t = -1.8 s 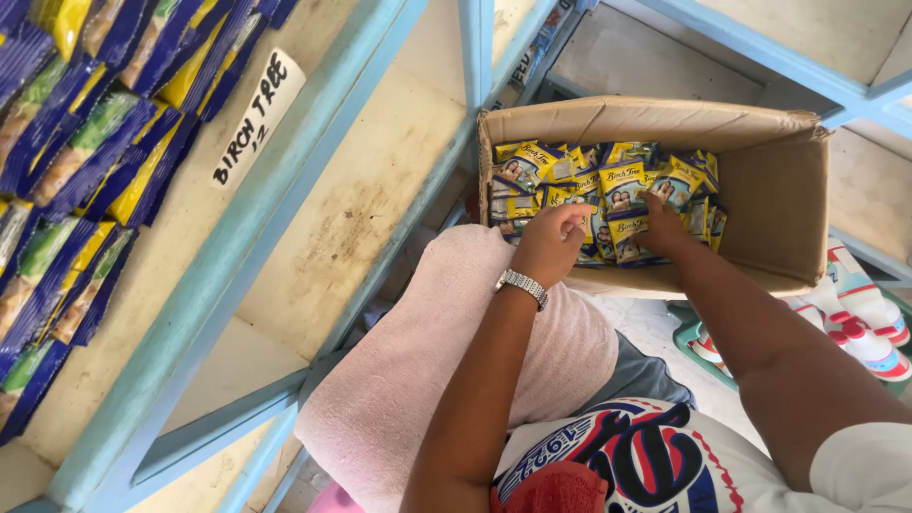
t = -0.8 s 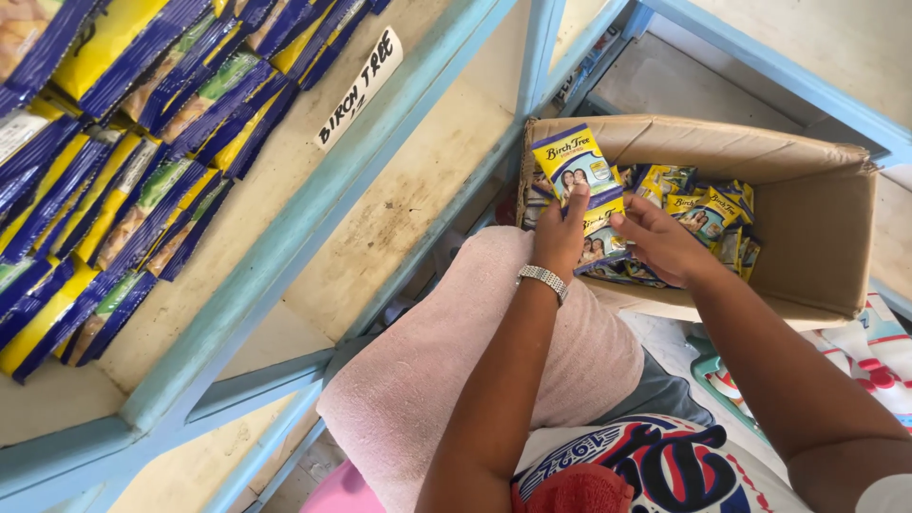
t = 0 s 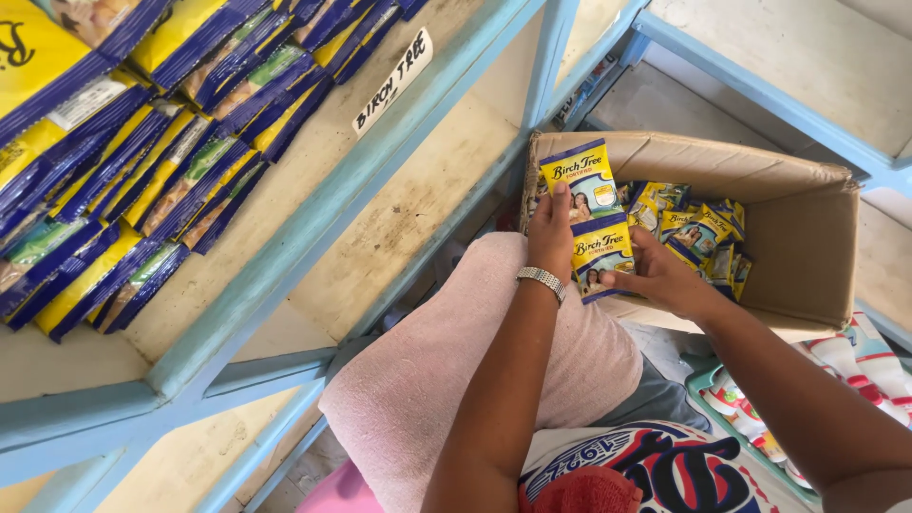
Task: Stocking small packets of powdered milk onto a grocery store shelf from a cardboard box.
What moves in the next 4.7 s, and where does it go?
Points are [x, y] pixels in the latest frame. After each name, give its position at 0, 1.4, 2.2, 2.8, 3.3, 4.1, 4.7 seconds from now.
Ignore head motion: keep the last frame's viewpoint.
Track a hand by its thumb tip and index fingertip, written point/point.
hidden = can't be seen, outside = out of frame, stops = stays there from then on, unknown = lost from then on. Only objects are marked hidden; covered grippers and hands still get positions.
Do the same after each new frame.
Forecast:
yellow and blue Birch Tree twin milk packet: [591, 218] [640, 218] [631, 213] [620, 209] [633, 210] [589, 150] [27, 79]
left hand: [558, 185]/[577, 189] [633, 225]/[621, 209] [637, 228]/[617, 226] [623, 210]/[609, 216] [619, 234]/[606, 203] [574, 204]/[545, 158] [199, 232]/[120, 180]
right hand: [605, 274]/[599, 241] [658, 219]/[662, 210] [654, 213]/[639, 223] [647, 219]/[638, 227] [662, 227]/[649, 216] [639, 175]/[625, 143] [278, 61]/[219, 11]

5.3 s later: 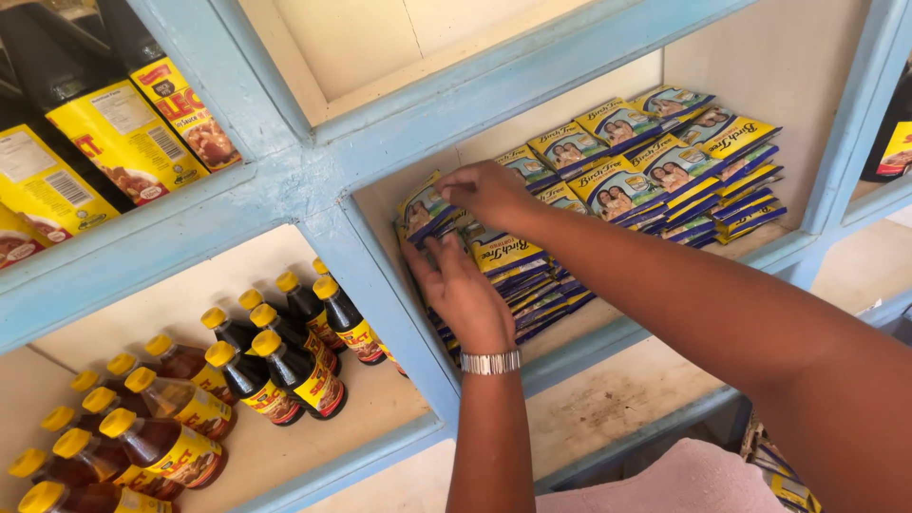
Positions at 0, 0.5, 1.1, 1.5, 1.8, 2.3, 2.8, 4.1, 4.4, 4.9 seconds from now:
yellow and blue Birch Tree twin milk packet: hidden hidden hidden hidden hidden hidden outside outside [906, 499] [901, 464]
left hand: [448, 242]/[408, 234] [438, 232]/[418, 224] [484, 245]/[446, 219] [516, 262]/[483, 231] [588, 289]/[571, 258] [816, 446]/[817, 423] outside/[891, 511] outside/[870, 497] [878, 478]/[839, 491] [880, 464]/[871, 445]
right hand: [446, 194]/[443, 187] [434, 196]/[421, 182] [408, 210]/[397, 200] [422, 191]/[406, 167] [545, 235]/[520, 210] [817, 411]/[800, 390] outside outside outside outside

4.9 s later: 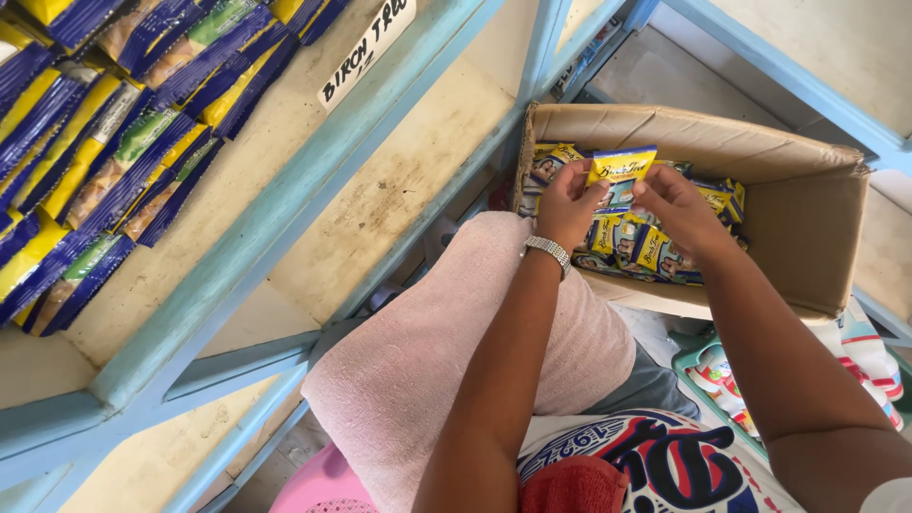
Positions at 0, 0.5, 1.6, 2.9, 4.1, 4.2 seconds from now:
yellow and blue Birch Tree twin milk packet: [621, 181] [627, 188] [622, 190] [635, 202] [650, 195] [641, 180]
left hand: [605, 182]/[597, 163] [612, 183]/[607, 173] [607, 193]/[605, 166] [636, 206]/[616, 184] [625, 187]/[622, 185] [612, 178]/[606, 177]
right hand: [633, 192]/[627, 184] [653, 168]/[655, 168] [628, 197]/[629, 169] [657, 170]/[650, 175] [684, 146]/[676, 162] [683, 147]/[665, 159]

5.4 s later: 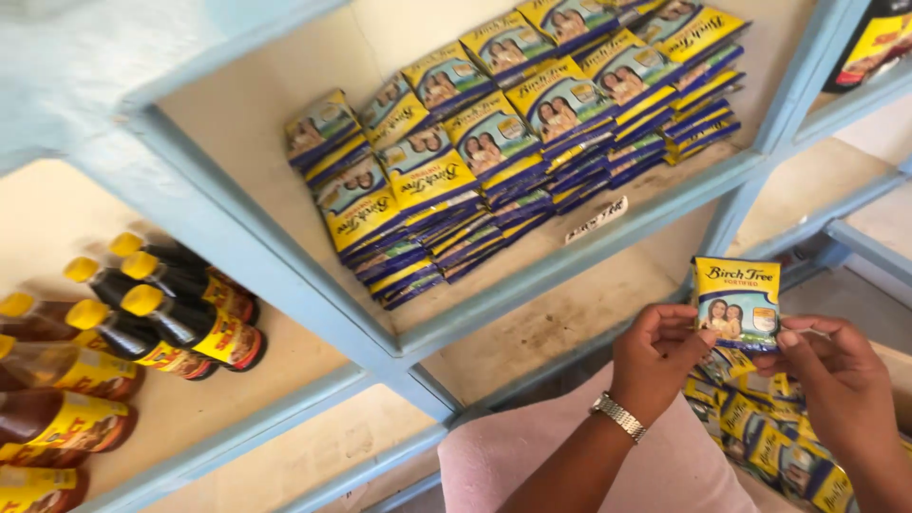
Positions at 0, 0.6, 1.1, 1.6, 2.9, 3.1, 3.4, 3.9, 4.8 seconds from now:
yellow and blue Birch Tree twin milk packet: [737, 302] [603, 190] [448, 85] [398, 77] [390, 59] hidden hidden hidden hidden
left hand: [712, 337]/[694, 317] [585, 239]/[585, 220] [429, 149]/[437, 97] [389, 105]/[384, 100] [382, 90]/[395, 76] [437, 77]/[447, 58] [529, 164]/[574, 142] [775, 392]/[804, 373] [756, 426]/[763, 411]
right hand: [789, 338]/[790, 333] [667, 212]/[667, 190] [492, 103]/[497, 87] [422, 88]/[427, 74] [455, 30]/[438, 11] [571, 83]/[553, 60] [714, 205]/[708, 189] [783, 401]/[780, 382] [784, 503]/[798, 471]

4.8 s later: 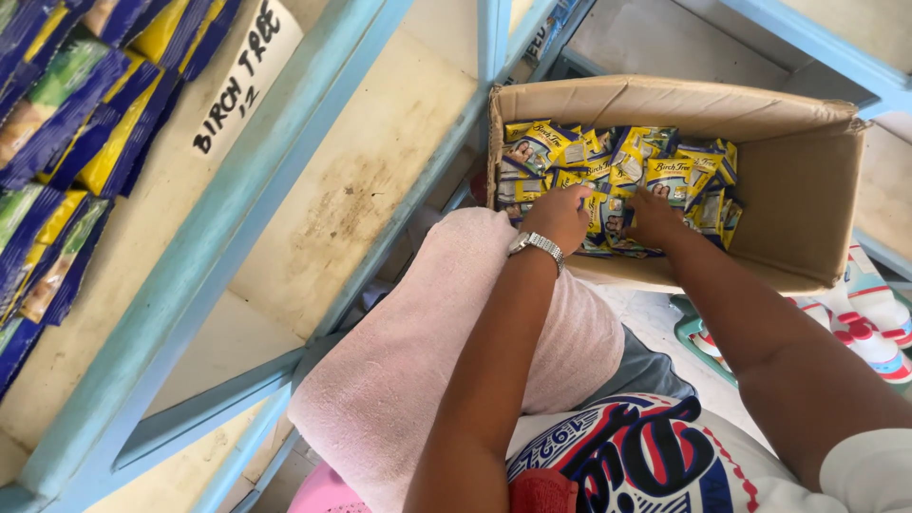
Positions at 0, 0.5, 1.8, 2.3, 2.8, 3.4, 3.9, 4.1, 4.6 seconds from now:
yellow and blue Birch Tree twin milk packet: [665, 185] [667, 176] [600, 172] [597, 171] [604, 168] [616, 158] [595, 157] [594, 147] [611, 143]
left hand: [585, 211]/[589, 190] [587, 206]/[589, 188] [582, 182]/[567, 140] [584, 171]/[579, 153] [590, 158]/[586, 151] [611, 171]/[592, 153] [594, 157]/[582, 158] [592, 150]/[574, 140] [597, 162]/[583, 138]
right hand: [622, 238]/[627, 204] [619, 221]/[637, 202] [614, 182]/[613, 160] [615, 171]/[615, 156] [613, 172]/[617, 147] [633, 155]/[622, 148] [608, 177]/[608, 163] [614, 171]/[617, 147] [636, 172]/[637, 155]

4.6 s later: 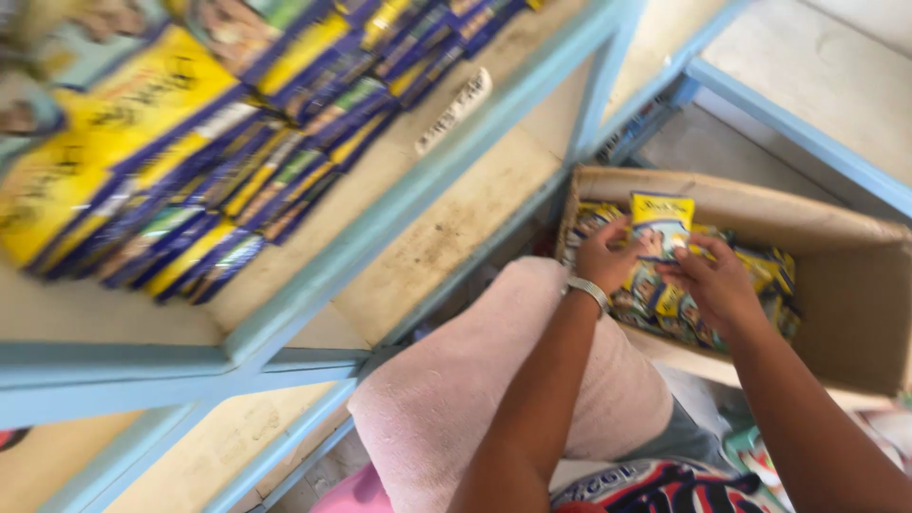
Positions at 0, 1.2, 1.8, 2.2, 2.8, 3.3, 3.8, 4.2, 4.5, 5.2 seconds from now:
yellow and blue Birch Tree twin milk packet: [660, 227] [616, 245] [550, 110] outside outside outside outside outside outside hidden
left hand: [647, 238]/[635, 218] [605, 296]/[581, 254] [545, 225]/[520, 161] outside outside outside outside outside outside [585, 162]/[631, 128]
right hand: [681, 251]/[683, 239] [653, 272]/[641, 240] [606, 154]/[588, 99] outside outside outside outside outside outside [692, 167]/[687, 148]

